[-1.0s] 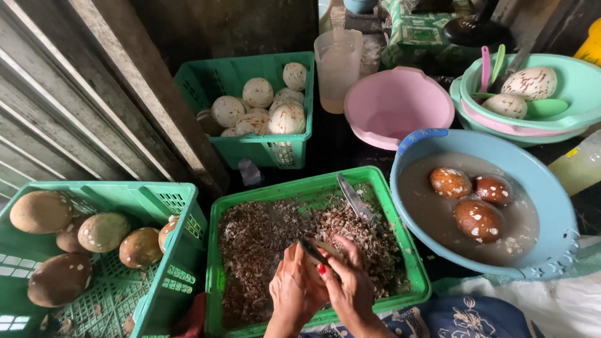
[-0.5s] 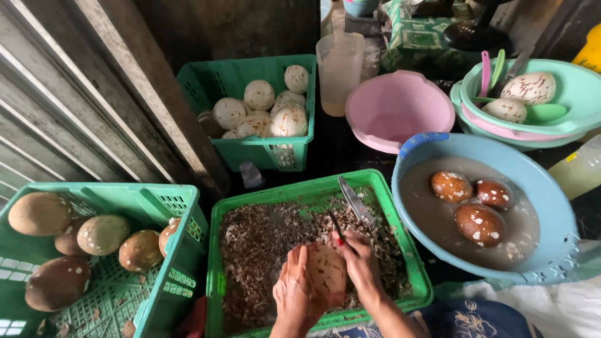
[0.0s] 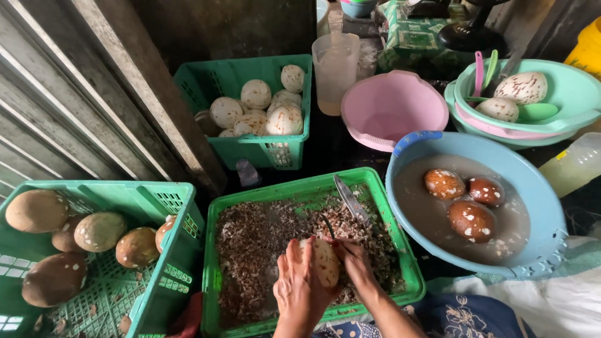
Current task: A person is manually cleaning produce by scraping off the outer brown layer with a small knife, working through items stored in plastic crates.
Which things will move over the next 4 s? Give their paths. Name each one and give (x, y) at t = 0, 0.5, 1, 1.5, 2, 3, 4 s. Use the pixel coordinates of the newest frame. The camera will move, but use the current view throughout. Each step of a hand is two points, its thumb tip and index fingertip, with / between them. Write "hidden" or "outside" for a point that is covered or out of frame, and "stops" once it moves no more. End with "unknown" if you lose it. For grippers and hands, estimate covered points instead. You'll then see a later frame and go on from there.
small dark peeling knife: (331, 231) (319, 228) (327, 233) (317, 239) (318, 236) (319, 229) (326, 224)
left hand: (340, 287)/(311, 239) (337, 289)/(305, 242) (339, 291)/(310, 238) (329, 283)/(308, 240) (332, 287)/(308, 240) (337, 293)/(308, 239) (334, 304)/(310, 241)
right hand: (337, 243)/(327, 247) (319, 246)/(321, 234) (329, 248)/(328, 244) (320, 249)/(320, 241) (322, 246)/(321, 246) (325, 243)/(322, 237) (328, 235)/(332, 241)

